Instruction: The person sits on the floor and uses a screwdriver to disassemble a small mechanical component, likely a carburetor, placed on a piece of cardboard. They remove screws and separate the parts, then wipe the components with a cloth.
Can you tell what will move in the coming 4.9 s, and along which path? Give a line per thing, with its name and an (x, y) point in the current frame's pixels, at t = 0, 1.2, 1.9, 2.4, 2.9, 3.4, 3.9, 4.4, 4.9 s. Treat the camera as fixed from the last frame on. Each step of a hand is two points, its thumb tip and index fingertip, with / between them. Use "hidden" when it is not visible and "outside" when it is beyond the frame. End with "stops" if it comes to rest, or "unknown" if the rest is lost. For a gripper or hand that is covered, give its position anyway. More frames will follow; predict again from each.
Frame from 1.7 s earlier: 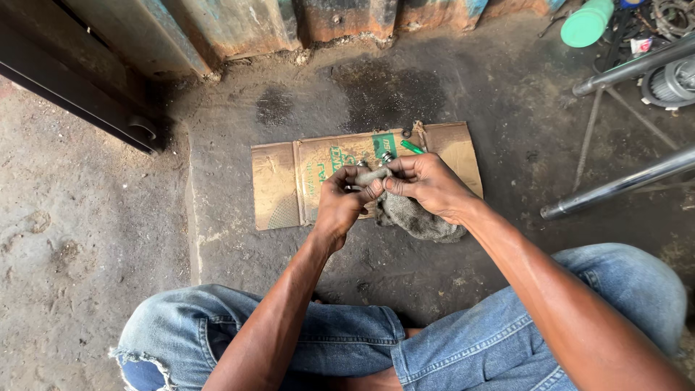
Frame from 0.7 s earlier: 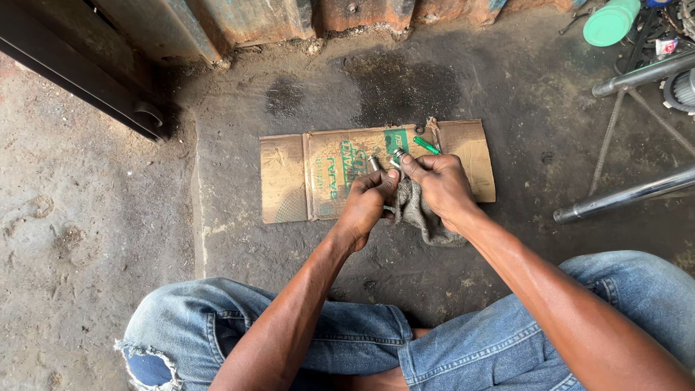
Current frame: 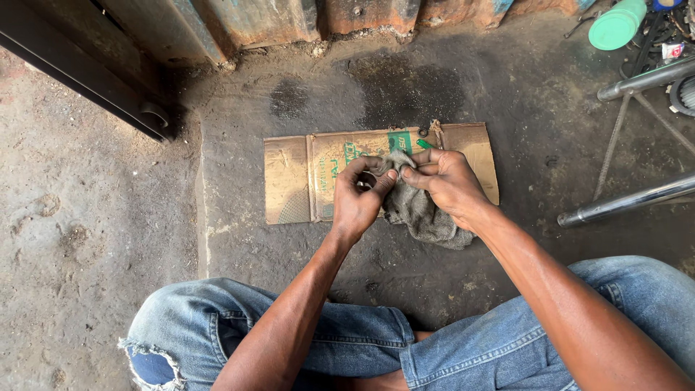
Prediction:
grey cloth rag: (424, 211) (431, 209) (430, 221) (433, 222) (432, 229) (437, 224) (430, 215) stops
small dark cup seal: hidden (377, 161) (396, 172) (399, 175) (397, 171) (395, 166) (393, 160) hidden hidden
left hand: (394, 176)/(385, 170) (372, 167)/(375, 167) (394, 177)/(395, 177) (396, 178)/(399, 176) (391, 203)/(387, 203) (397, 190)/(403, 190) (387, 168)/(386, 172) (402, 186)/(400, 186) (405, 185)/(404, 184)
right hand: (404, 174)/(403, 168) (421, 168)/(418, 171) (400, 170)/(399, 166) (406, 177)/(406, 169) (408, 200)/(404, 192) (414, 183)/(413, 178) (415, 169)/(412, 163) (410, 175)/(406, 169) (413, 179)/(413, 165)

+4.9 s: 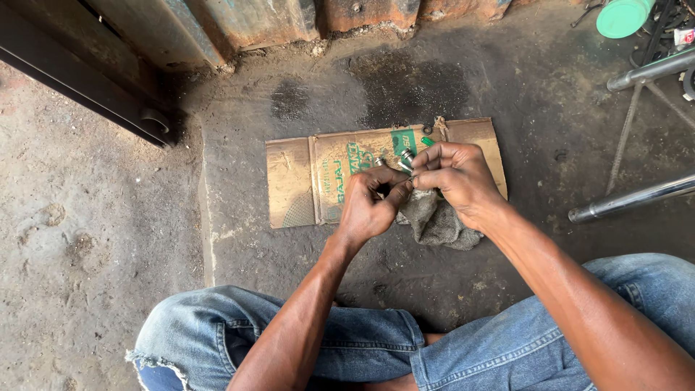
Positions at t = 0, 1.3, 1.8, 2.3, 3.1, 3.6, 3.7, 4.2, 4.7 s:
grey cloth rag: (437, 220) (457, 221) (457, 221) (457, 221) (429, 224) (418, 218) (419, 216) (416, 213) (419, 208)
left hand: (407, 187)/(406, 186) (381, 186)/(383, 180) (388, 165)/(381, 179) (410, 189)/(398, 196) (402, 196)/(407, 195) (400, 188)/(406, 187) (399, 182)/(404, 183) (393, 175)/(407, 165) (398, 177)/(415, 161)
right hand: (415, 180)/(415, 166) (452, 167)/(451, 151) (461, 144)/(457, 158) (447, 183)/(441, 179) (434, 182)/(433, 177) (437, 181)/(436, 178) (440, 173)/(436, 169) (421, 181)/(421, 182) (429, 176)/(430, 166)

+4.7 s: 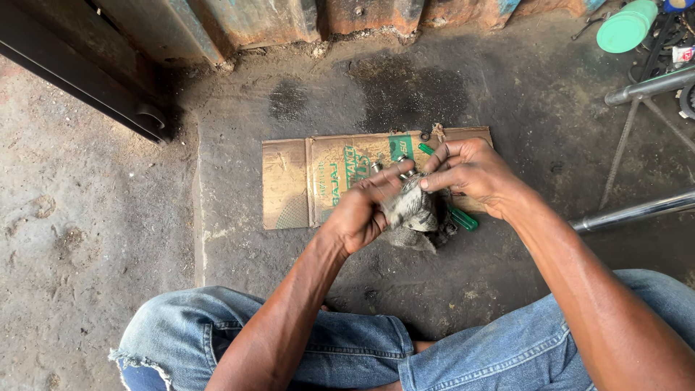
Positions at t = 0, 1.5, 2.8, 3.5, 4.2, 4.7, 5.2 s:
grey cloth rag: (414, 215) (412, 222) (405, 216) (415, 214) (455, 237) (459, 245) (459, 245)
small dark cup seal: hidden hidden hidden hidden (388, 177) (407, 180) (393, 173)
left hand: (394, 182)/(411, 167) (399, 192)/(393, 175) (396, 180)/(395, 178) (396, 187)/(395, 176) (383, 180)/(386, 179) (408, 186)/(401, 187) (391, 173)/(385, 180)
right hand: (425, 183)/(427, 173) (417, 188)/(406, 156) (403, 179)/(397, 178) (412, 170)/(401, 182) (481, 183)/(480, 190) (411, 176)/(409, 176) (424, 178)/(422, 173)

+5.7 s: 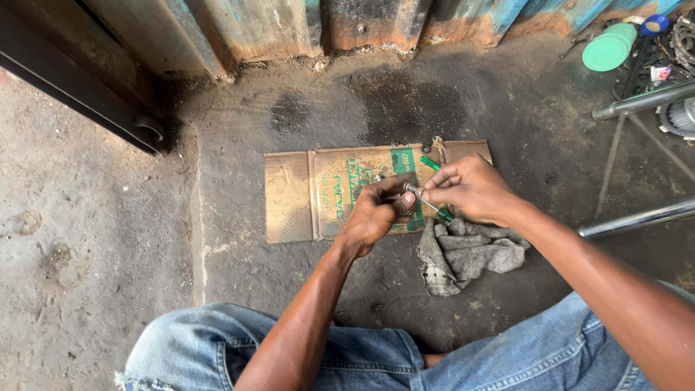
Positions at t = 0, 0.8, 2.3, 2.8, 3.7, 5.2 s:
grooved metal piston with dark seal: (408, 190) (407, 194) (373, 197) (376, 184) hidden hidden
short metal piston: (379, 178) hidden (388, 189) (390, 190) (397, 192) (401, 186)
left hand: (411, 201)/(414, 180) (408, 194)/(413, 189) (381, 205)/(377, 185) (407, 191)/(391, 180) (394, 189)/(402, 186) (389, 182)/(398, 183)
right hand: (428, 198)/(428, 194) (420, 193)/(420, 180) (431, 176)/(430, 170) (429, 176)/(430, 170) (413, 193)/(411, 181) (406, 195)/(399, 173)

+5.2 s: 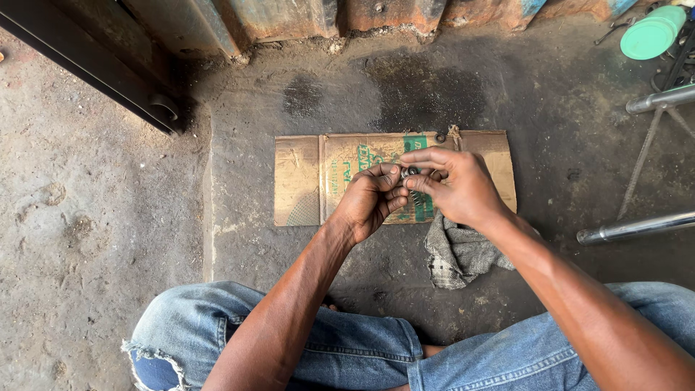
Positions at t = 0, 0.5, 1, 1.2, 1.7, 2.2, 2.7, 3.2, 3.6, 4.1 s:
short metal piston: (405, 174) (402, 176) (404, 177) (406, 181) (397, 179) (392, 183) (378, 190) (378, 190) hidden hidden
small black rubber ring: (441, 138) (441, 138) (441, 138) (441, 138) (441, 138) (441, 138) (441, 138) (428, 162) (417, 182) (402, 179)
left hand: (394, 169)/(402, 171) (394, 171)/(404, 172) (398, 171)/(405, 173) (403, 175)/(408, 178) (406, 181)/(407, 177) (398, 182)/(401, 180) (359, 160)/(364, 153) (374, 168)/(379, 165) (419, 181)/(415, 194) (401, 178)/(400, 187)
right hand: (409, 183)/(403, 160) (406, 184)/(408, 168) (418, 183)/(412, 166) (421, 184)/(417, 171) (420, 183)/(415, 174) (411, 189)/(409, 178) (445, 162)/(444, 147) (438, 142)/(442, 136) (417, 194)/(411, 180) (487, 227)/(492, 225)

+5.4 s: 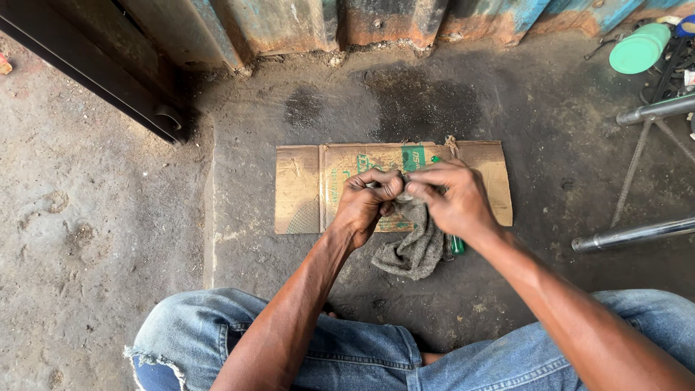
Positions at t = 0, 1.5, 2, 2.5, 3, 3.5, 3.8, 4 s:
small black rubber ring: (403, 178) hidden (391, 180) (390, 179) (388, 178) (386, 177) hidden hidden
left hand: (397, 179)/(398, 179) (399, 186)/(402, 180) (391, 189)/(398, 182) (394, 177)/(391, 176) (399, 180)/(401, 176) (382, 169)/(387, 170) (381, 163)/(386, 156) (400, 172)/(397, 181)
right hand: (409, 189)/(409, 179) (412, 181)/(406, 168) (401, 186)/(395, 176) (402, 188)/(402, 189) (400, 178)/(395, 190) (396, 184)/(401, 199) (403, 184)/(393, 177) (403, 185)/(394, 163)

